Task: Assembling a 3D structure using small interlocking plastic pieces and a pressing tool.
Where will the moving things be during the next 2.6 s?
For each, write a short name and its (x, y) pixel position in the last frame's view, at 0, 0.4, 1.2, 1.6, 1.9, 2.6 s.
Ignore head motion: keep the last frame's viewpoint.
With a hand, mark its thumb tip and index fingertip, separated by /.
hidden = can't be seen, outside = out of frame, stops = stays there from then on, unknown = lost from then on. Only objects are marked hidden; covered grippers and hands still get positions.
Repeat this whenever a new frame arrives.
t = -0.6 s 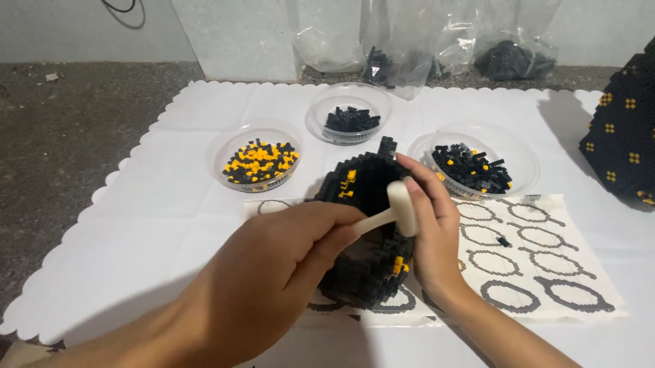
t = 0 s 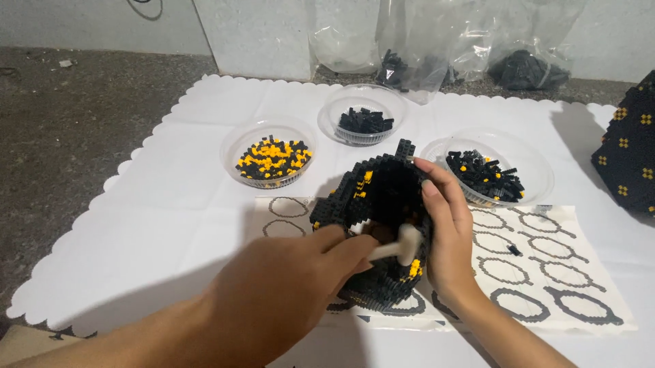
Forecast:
small white plastic mallet: (401, 247) (434, 243) (446, 217) (442, 202) (426, 168) (419, 192)
hollow black and yellow brick structure: (375, 229) (376, 230) (383, 228) (385, 228) (379, 233) (356, 246)
left hand: (364, 266)/(379, 242) (378, 262)/(394, 244) (399, 242)/(409, 221) (409, 208)/(400, 221) (433, 207)/(408, 201) (401, 241)/(394, 221)
right hand: (430, 187)/(415, 165) (427, 186)/(414, 164) (452, 183)/(418, 163) (447, 182)/(430, 158) (453, 193)/(422, 178) (445, 202)/(412, 191)

